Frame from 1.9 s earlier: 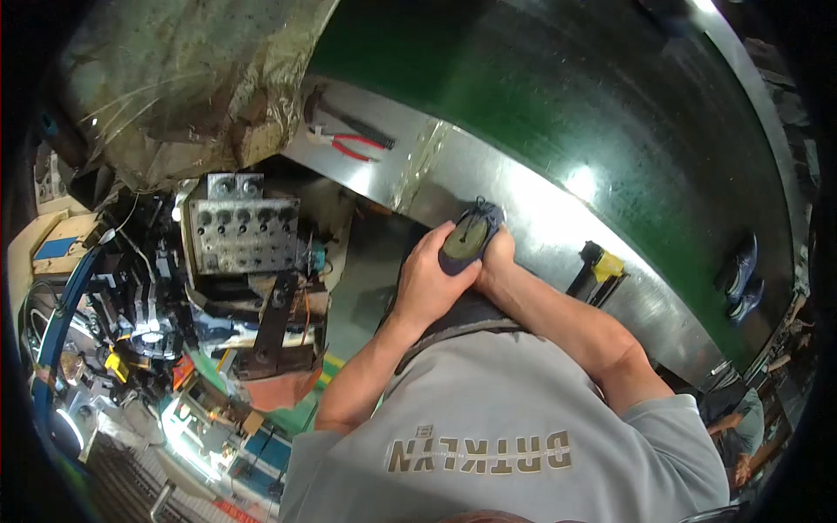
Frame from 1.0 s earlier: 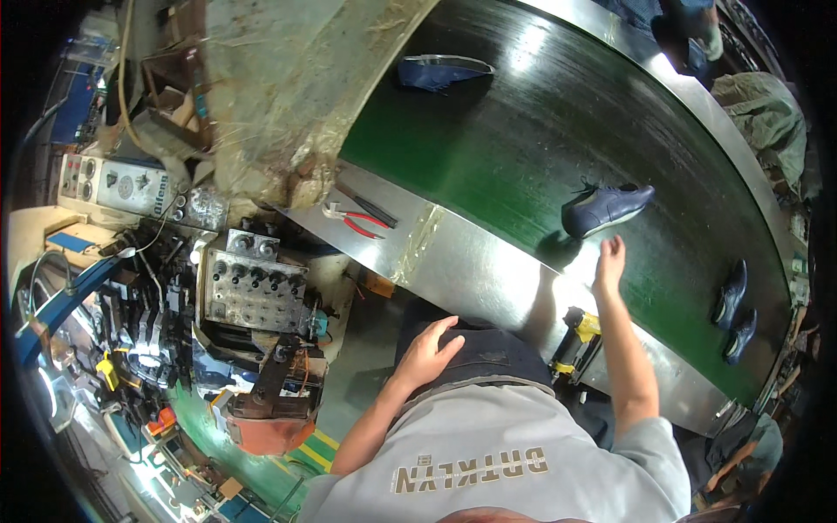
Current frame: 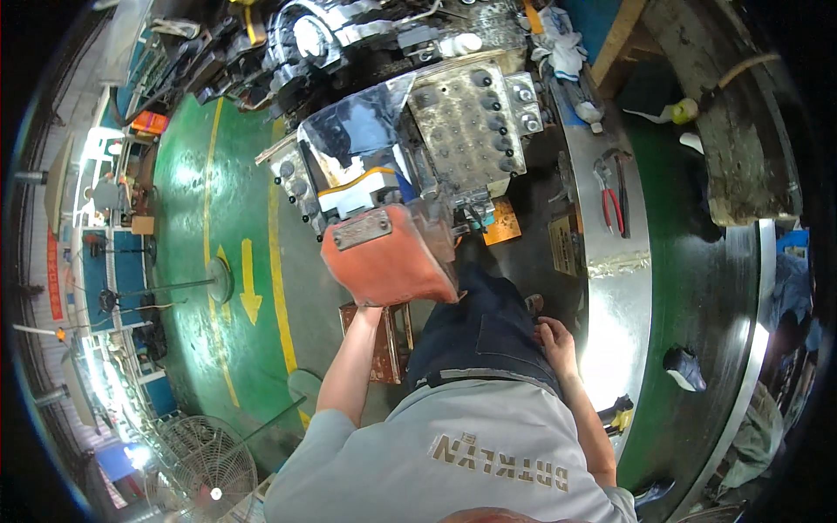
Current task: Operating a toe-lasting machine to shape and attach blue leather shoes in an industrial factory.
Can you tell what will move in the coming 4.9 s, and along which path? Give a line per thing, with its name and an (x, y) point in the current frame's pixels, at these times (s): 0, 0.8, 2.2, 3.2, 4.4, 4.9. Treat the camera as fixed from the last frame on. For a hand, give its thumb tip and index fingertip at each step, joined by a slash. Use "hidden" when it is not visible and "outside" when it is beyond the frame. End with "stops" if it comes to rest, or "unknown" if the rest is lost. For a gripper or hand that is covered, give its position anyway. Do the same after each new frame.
navy leather shoe on a last: hidden (316, 260) (684, 365) (691, 397) stops
left hand: (379, 258)/(372, 246) (338, 287)/(339, 259) (368, 176)/(356, 154) (382, 164)/(371, 175) (380, 164)/(371, 173) (371, 163)/(363, 171)
right hand: (541, 326)/(539, 320) (537, 320)/(534, 316) (683, 366)/(674, 358) (530, 338)/(530, 338) (536, 339)/(537, 337) (521, 325)/(522, 322)

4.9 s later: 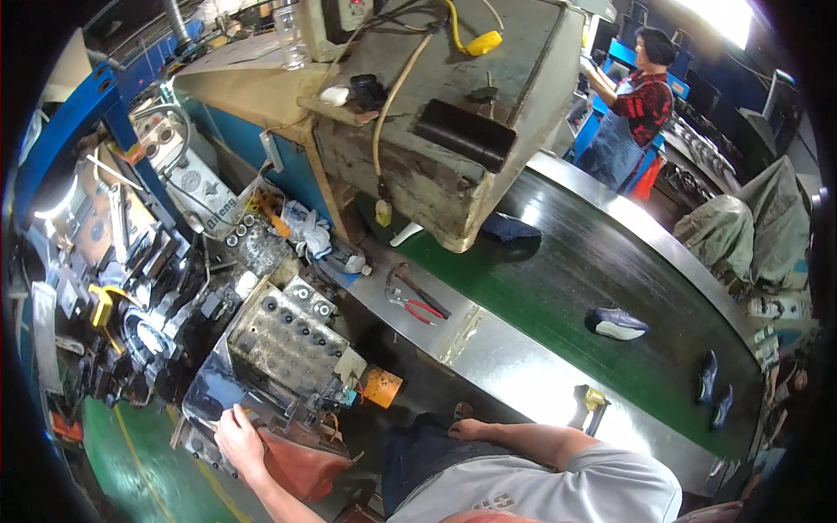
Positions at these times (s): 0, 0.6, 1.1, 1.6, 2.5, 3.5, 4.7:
blue laced leather shoe upper: (510, 229) (510, 229) (510, 229) (510, 229) (510, 229) (510, 229) (532, 236)
left hand: (235, 408)/(236, 416) (236, 406)/(237, 414) (235, 407)/(235, 416) (236, 407)/(236, 415) (234, 406)/(235, 413) (465, 394)/(470, 402) (487, 328)/(488, 326)
right hand: (448, 435)/(449, 432) (451, 440)/(453, 438) (450, 438)/(453, 436) (452, 438)/(454, 436) (455, 439)/(456, 437) (481, 410)/(484, 414) (515, 234)/(518, 233)

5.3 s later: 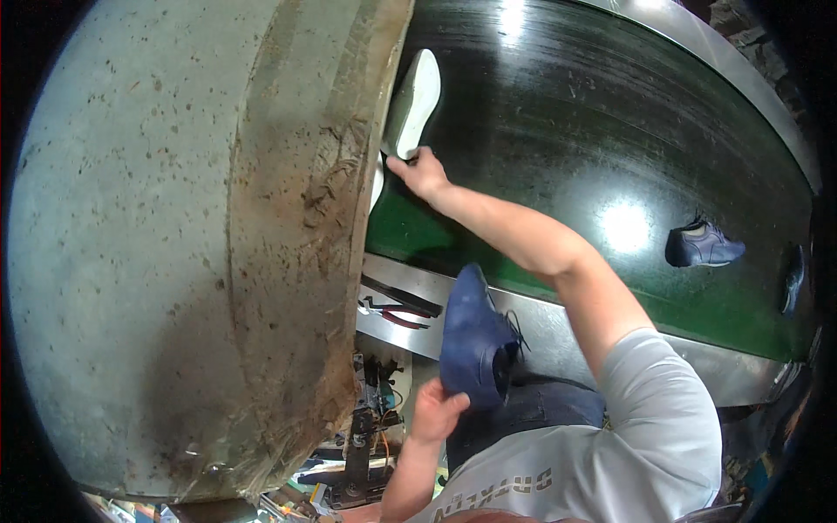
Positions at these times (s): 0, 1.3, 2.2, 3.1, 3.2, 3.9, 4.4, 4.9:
blue laced leather shoe upper: (476, 337) (510, 381) (534, 368) (537, 364) (538, 364) (525, 410) (441, 471) (329, 514)
green shoe last with white insole: (415, 105) (606, 350) (496, 429) (515, 423) (517, 422) (511, 486) outside outside
left hand: (465, 399)/(465, 376) (436, 414)/(452, 424) (466, 389)/(480, 373) (520, 431)/(497, 413) (523, 432)/(497, 412) (500, 428)/(494, 400) (422, 465)/(434, 466) (326, 509)/(341, 513)
right hand: (388, 162)/(415, 154) (608, 291)/(629, 247) (594, 323)/(584, 302) (597, 280)/(582, 278) (595, 278)/(581, 276) (545, 343)/(536, 329) (412, 440)/(404, 427) (274, 490)/(282, 488)

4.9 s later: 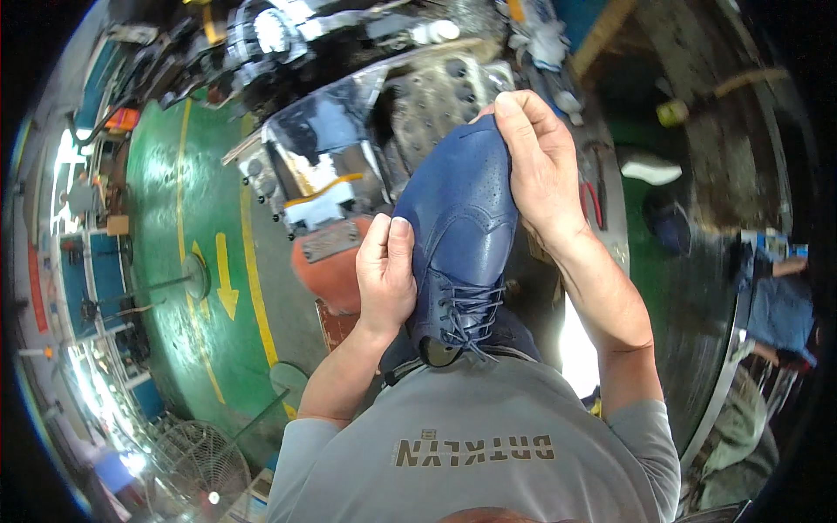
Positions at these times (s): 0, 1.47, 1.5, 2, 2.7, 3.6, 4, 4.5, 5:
blue laced leather shoe upper: (458, 235) (295, 63) (294, 62) (288, 59) (309, 64) (298, 68) (310, 71) stops
green shoe last with white insole: (442, 350) (295, 110) (294, 110) (282, 97) (310, 116) (294, 121) (310, 123) stops
left hand: (401, 219)/(402, 249) (249, 72)/(269, 66) (247, 71)/(269, 65) (241, 65)/(266, 56) (269, 87)/(284, 81) (265, 72)/(298, 72) (250, 161)/(240, 163) (261, 209)/(243, 210) (264, 175)/(255, 168)
right hand: (498, 104)/(483, 118) (326, 33)/(315, 44) (326, 32)/(313, 42) (320, 24)/(298, 38) (333, 40)/(321, 51) (309, 33)/(295, 55) (474, 74)/(489, 73) (504, 89)/(506, 89) (377, 76)/(363, 83)

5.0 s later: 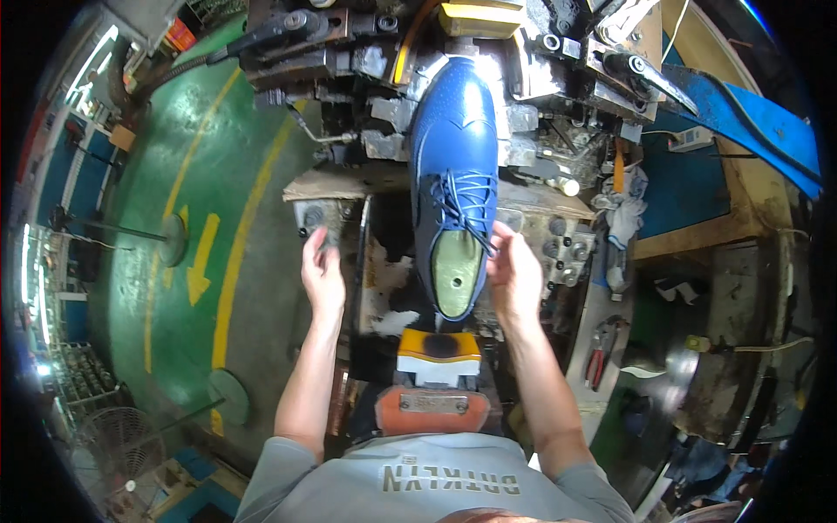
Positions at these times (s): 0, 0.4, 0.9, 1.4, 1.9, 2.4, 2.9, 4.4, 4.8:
blue laced leather shoe upper: (455, 186) (458, 186) (456, 188) (451, 204) stops
blue laced leather shoe upper: hidden (632, 416) (632, 416) (632, 416) (632, 416) (632, 416) (632, 416) (555, 420) (568, 421)
green shoe last with white insole: (643, 367) (643, 367) (643, 367) (643, 367) (643, 367) (643, 367) (643, 367) (629, 383) (640, 457)
left hand: (331, 246)/(320, 229) (399, 201)/(432, 209) (400, 205)/(431, 209) (390, 321)/(405, 332) (397, 341)/(412, 350) (426, 387)/(431, 396) (520, 423)/(520, 420) (588, 462)/(587, 455) (604, 425)/(606, 432)
right hand: (519, 236)/(495, 225) (495, 216)/(467, 205) (500, 213)/(480, 209) (541, 316)/(532, 316) (486, 377)/(479, 378) (508, 404)/(500, 405) (551, 445)/(543, 443) (648, 385)/(644, 385) (646, 459)/(645, 450)

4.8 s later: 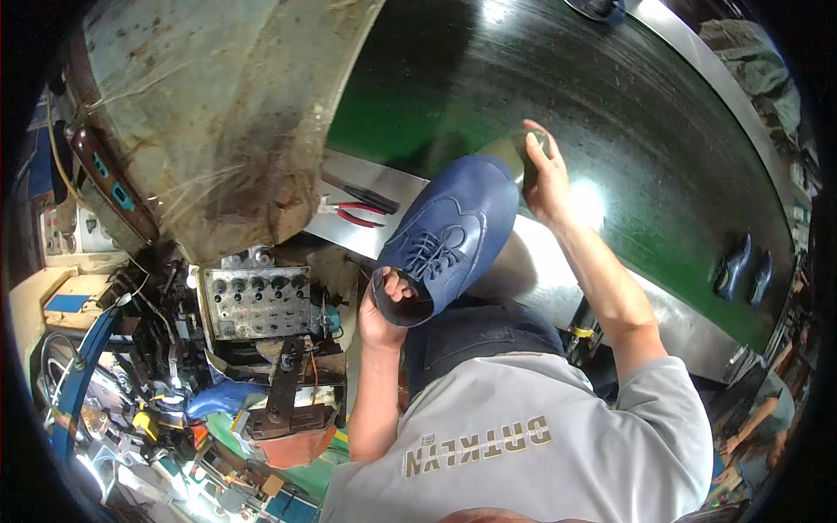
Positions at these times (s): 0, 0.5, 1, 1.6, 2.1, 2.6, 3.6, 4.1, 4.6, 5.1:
blue laced leather shoe upper: (447, 238) (466, 237) (465, 241) (437, 303) (324, 346) (253, 355) (218, 339) (220, 329) (226, 326) (228, 321)
green shoe last with white insole: (517, 154) (424, 304) (439, 324) (422, 412) (306, 472) (256, 446) (212, 408) (227, 397) stops
left hand: (373, 277)/(385, 276) (399, 275)/(415, 259) (394, 296)/(416, 284) (367, 346)/(376, 342) (253, 432)/(265, 435) (211, 443)/(208, 431) (186, 421)/(187, 405) (195, 408)/(195, 396) (198, 406)/(199, 395) (204, 404)/(203, 396)
right hand: (529, 136)/(524, 123) (543, 180)/(523, 170) (502, 180)/(492, 165) (372, 276)/(362, 268) (194, 385)/(207, 390) (190, 398)/(197, 406) (172, 397)/(176, 403) (180, 380)/(185, 382) stops

